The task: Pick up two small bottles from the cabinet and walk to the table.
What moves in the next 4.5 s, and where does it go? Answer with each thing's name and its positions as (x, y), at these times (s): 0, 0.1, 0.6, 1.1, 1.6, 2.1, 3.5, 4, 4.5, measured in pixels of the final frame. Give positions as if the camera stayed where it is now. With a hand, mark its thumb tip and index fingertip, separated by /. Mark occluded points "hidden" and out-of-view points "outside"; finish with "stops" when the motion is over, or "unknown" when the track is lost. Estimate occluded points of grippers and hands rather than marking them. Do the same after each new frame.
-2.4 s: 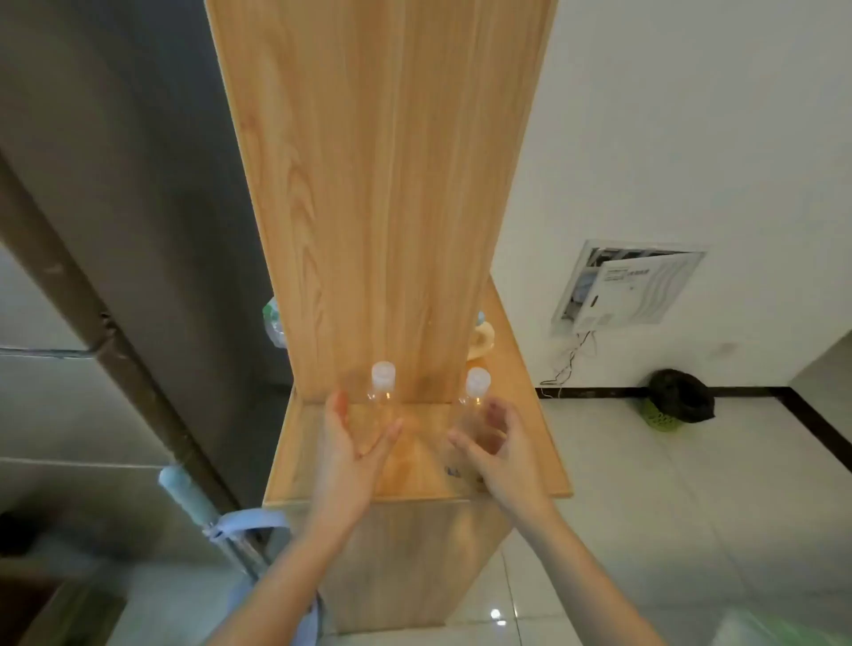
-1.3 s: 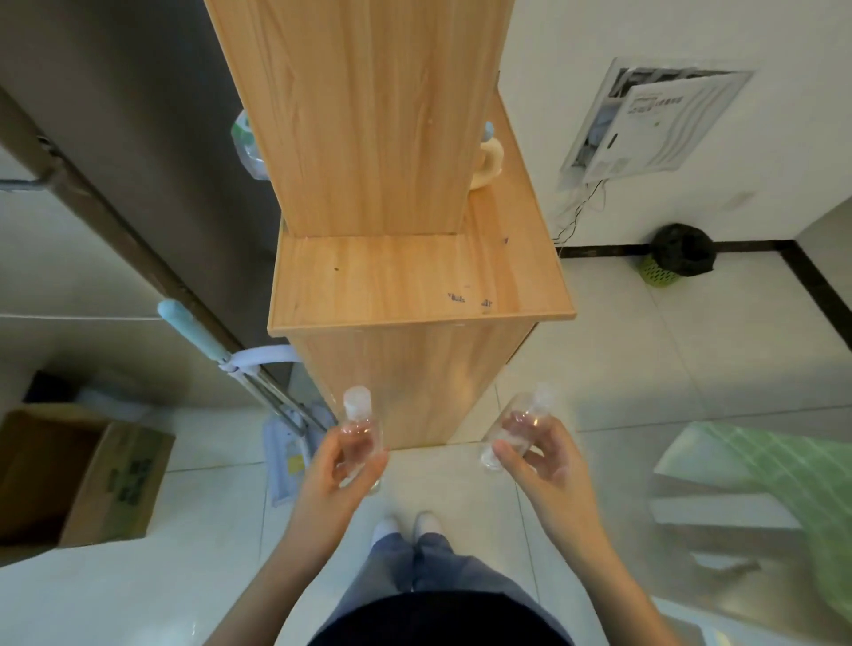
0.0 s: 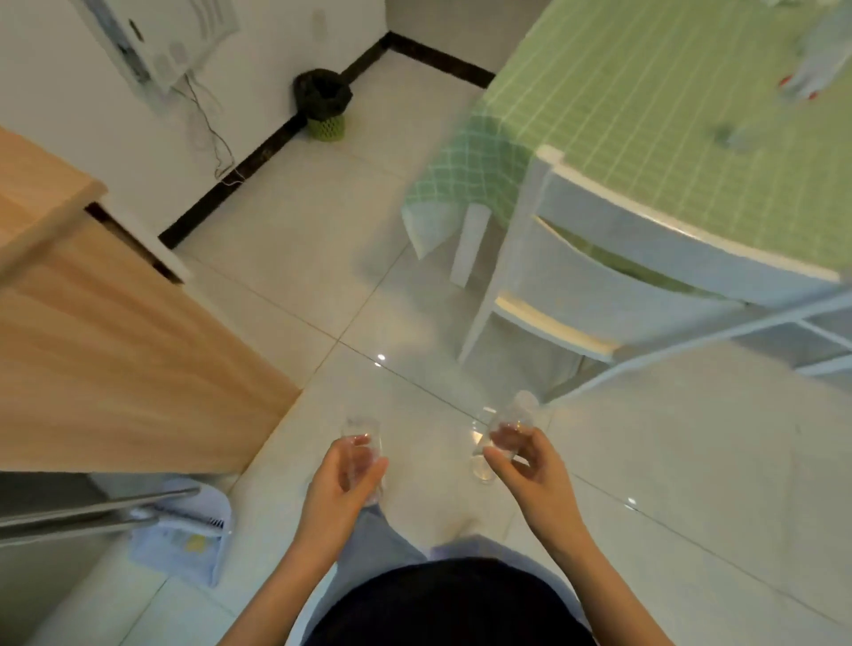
small clear plastic bottle: (361, 456) (420, 469) (670, 493) outside outside outside outside outside outside
small clear plastic bottle: (503, 436) (561, 471) (811, 596) outside outside outside outside outside outside
small translucent bottle cap: (358, 424) (422, 435) (701, 459) outside outside outside outside outside outside
small translucent bottle cap: (526, 404) (588, 439) outside outside outside outside outside outside outside
left hand: (383, 462)/(374, 442) (440, 476)/(433, 453) (673, 518)/(693, 508) outside outside outside outside outside outside
right hand: (484, 449)/(494, 432) (544, 480)/(554, 463) (787, 588)/(810, 582) outside outside outside outside outside outside

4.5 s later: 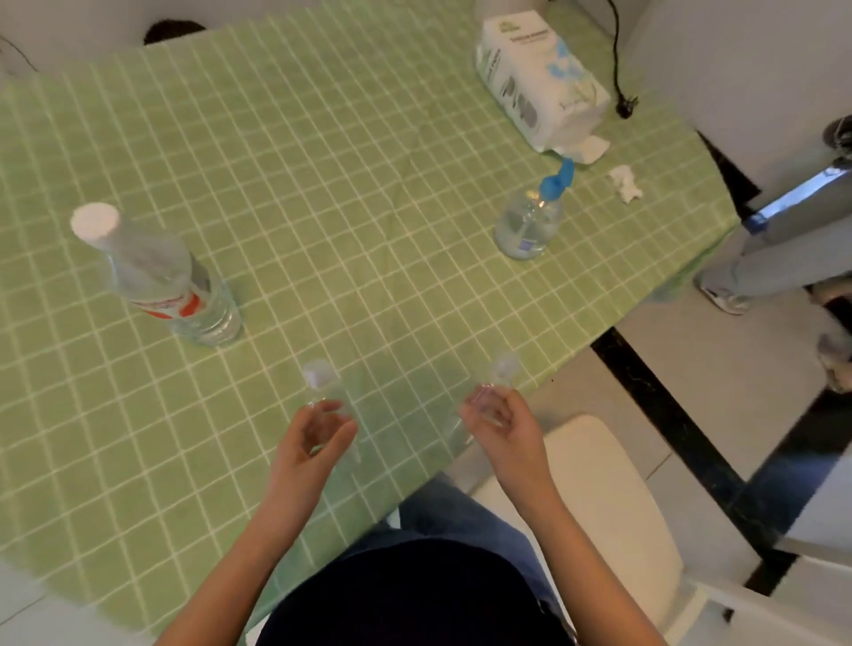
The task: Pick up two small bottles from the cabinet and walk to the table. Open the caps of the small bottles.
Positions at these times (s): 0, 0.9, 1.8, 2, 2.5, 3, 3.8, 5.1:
small clear plastic bottle: (332, 416) (446, 345) (394, 279) (369, 278) (356, 284) (381, 292) stops
small clear plastic bottle: (482, 402) (549, 252) (484, 246) (476, 258) (477, 266) (492, 292) (487, 316) (492, 320)
small translucent bottle cap: (317, 373) (428, 311) (380, 251) (354, 245) (344, 254) (368, 266) stops
small translucent bottle cap: (505, 365) (524, 235) (482, 209) (471, 220) (472, 229) (485, 248) (497, 291) (497, 289)
left hand: (353, 426)/(348, 408) (465, 339)/(454, 328) (418, 278)/(397, 261) (391, 275)/(369, 260) (385, 285)/(360, 272) (400, 318)/(340, 317) (486, 313)/(459, 303) (488, 320)/(463, 307)
right hand: (459, 411)/(471, 401) (517, 285)/(509, 271) (466, 257)/(452, 229) (448, 267)/(448, 244) (453, 273)/(450, 248) (469, 298)/(455, 272) (486, 285)/(472, 284) (484, 294)/(470, 286)

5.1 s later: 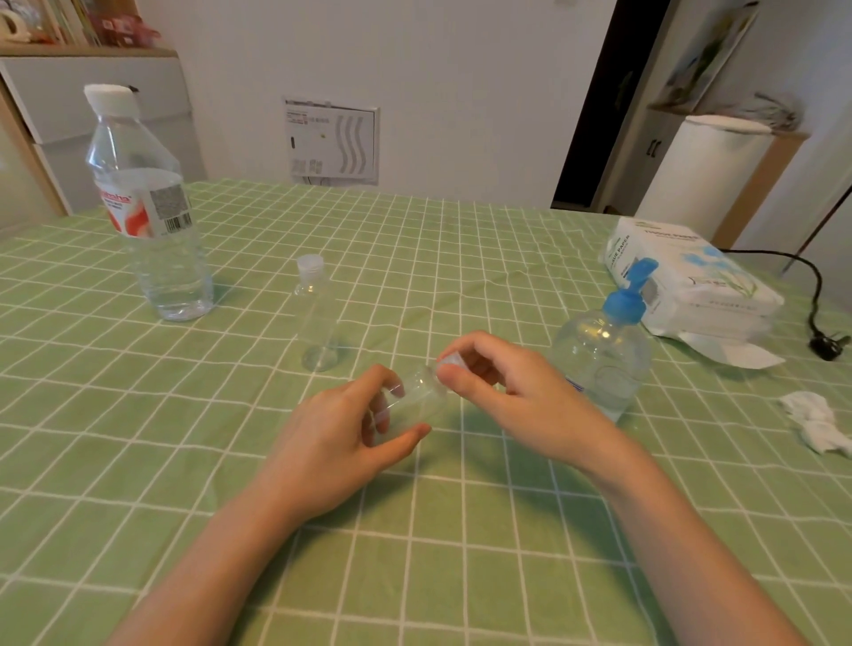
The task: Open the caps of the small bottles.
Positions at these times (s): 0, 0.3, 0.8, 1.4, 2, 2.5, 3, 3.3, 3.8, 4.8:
small clear plastic bottle: (315, 317) (315, 317) (315, 317) (315, 317) (315, 317) (318, 314) (395, 389) (398, 421) (394, 435) (392, 437)
small clear plastic bottle: (410, 401) (409, 399) (401, 333) (412, 316) stops
small translucent bottle cap: (310, 266) (310, 266) (310, 266) (310, 266) (310, 266) (313, 265) (424, 345) (437, 386) (438, 406) (440, 404)
small translucent bottle cap: (451, 368) (454, 367) (475, 344) (467, 353) stops
left hand: (429, 434)/(408, 400) (428, 432)/(407, 403) (429, 346)/(414, 319) (432, 327)/(412, 298) (402, 399)/(385, 352) (356, 319)/(301, 295) (415, 424)/(403, 391) (439, 459)/(392, 441) (428, 468)/(388, 441) (425, 468)/(387, 440)
right hand: (432, 373)/(430, 367) (439, 373)/(423, 359) (451, 341)/(464, 332) (452, 356)/(460, 328) (466, 360)/(473, 337) (445, 399)/(435, 381) (422, 369)/(422, 341) (421, 388)/(433, 395) (424, 411)/(425, 401) (415, 419)/(416, 399)

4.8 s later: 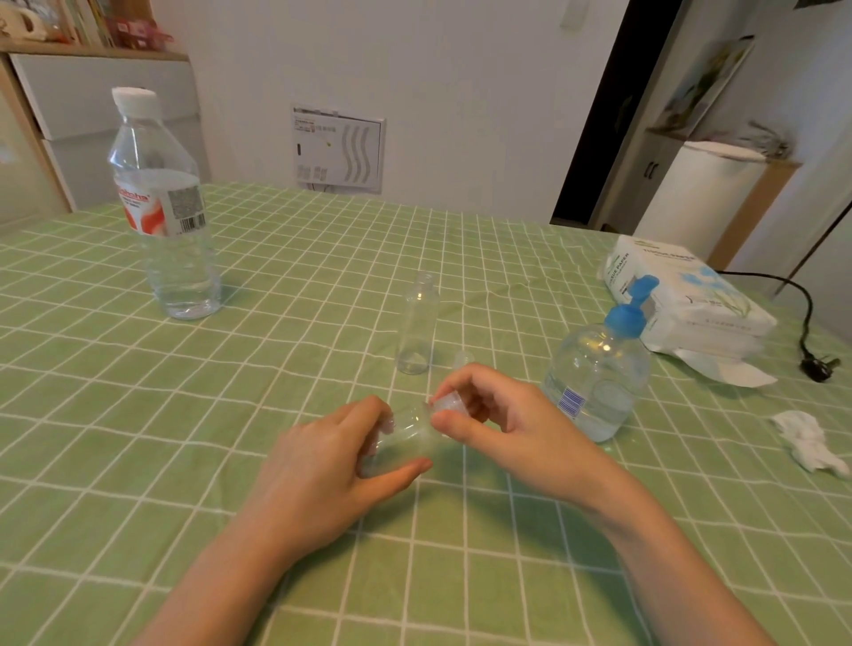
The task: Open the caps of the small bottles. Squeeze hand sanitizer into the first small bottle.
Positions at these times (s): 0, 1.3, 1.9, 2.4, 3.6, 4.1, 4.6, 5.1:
small clear plastic bottle: (399, 438) (369, 400) (438, 393) (609, 346) stops
left hand: (431, 470)/(392, 443) (407, 425)/(376, 417) (459, 428)/(444, 390) (631, 362)/(616, 340) (630, 332)/(625, 334) (624, 336)/(627, 334) (627, 346)/(629, 340) (628, 337)/(627, 333)
right hand: (423, 422)/(423, 403) (424, 435)/(438, 399) (533, 406)/(534, 389) (688, 276)/(674, 283) (584, 238)/(575, 273) (583, 257)/(575, 276) (576, 273)/(571, 283) (583, 257)/(576, 268)

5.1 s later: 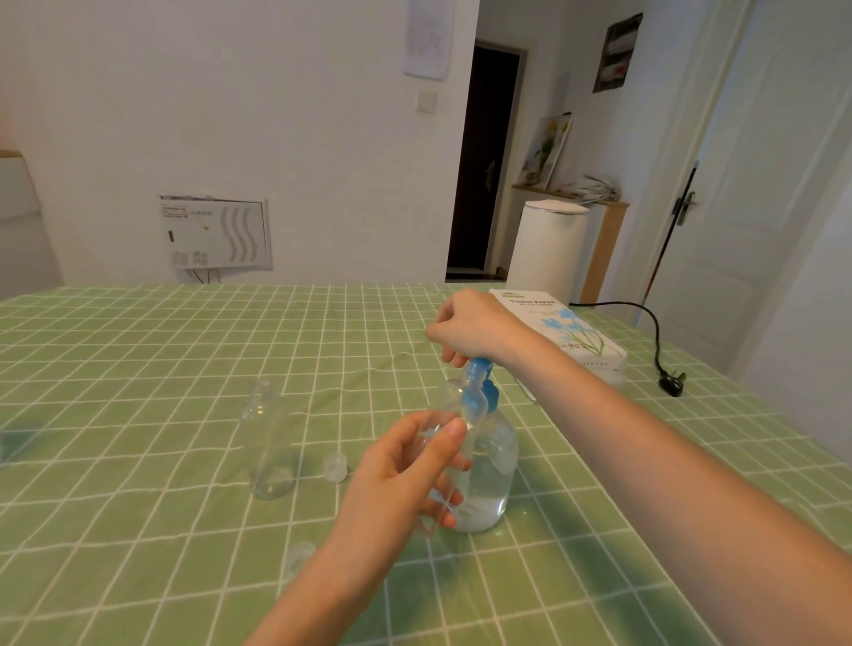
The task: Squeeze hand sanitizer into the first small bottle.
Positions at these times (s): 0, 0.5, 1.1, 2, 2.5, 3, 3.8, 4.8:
left hand: (463, 431)/(473, 416) (463, 442)/(471, 430) (465, 439)/(475, 430) (466, 445)/(473, 435) (465, 429)/(473, 415) (466, 428)/(474, 416) (468, 430)/(473, 417) (468, 437)/(477, 426)
right hand: (436, 330)/(436, 339) (427, 349)/(432, 354) (426, 348)/(431, 353) (425, 351)/(432, 358) (431, 326)/(437, 334) (430, 344)/(437, 353) (425, 345)/(433, 345) (425, 356)/(433, 358)

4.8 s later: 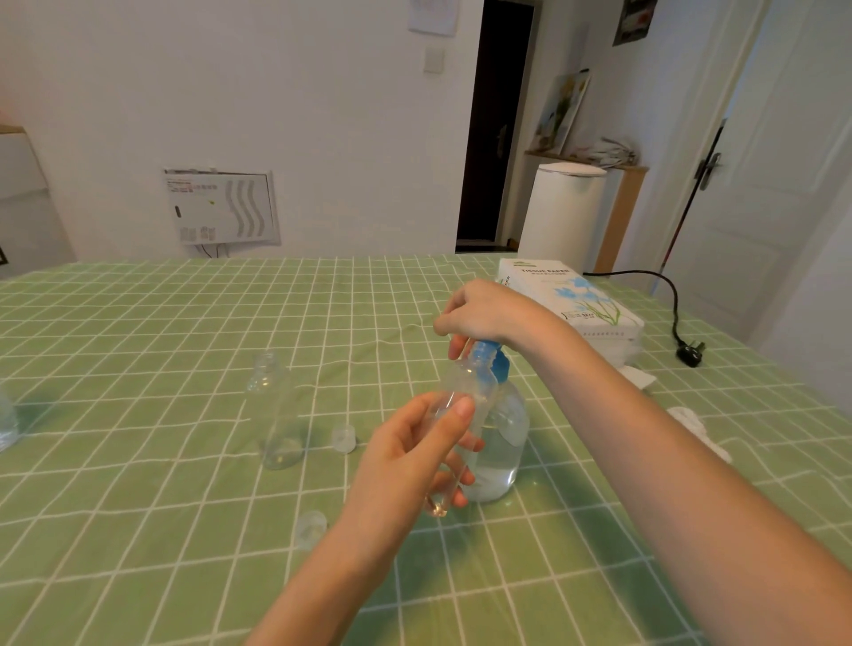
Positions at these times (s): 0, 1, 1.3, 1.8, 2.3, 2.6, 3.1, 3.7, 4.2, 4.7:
right hand: (433, 326)/(442, 328) (418, 272)/(435, 321) (420, 279)/(436, 325) (417, 287)/(438, 320) (411, 304)/(432, 333) (409, 301)/(436, 308) (407, 312)/(433, 320) (406, 300)/(428, 310) (407, 307)/(432, 315) (414, 327)/(431, 334)

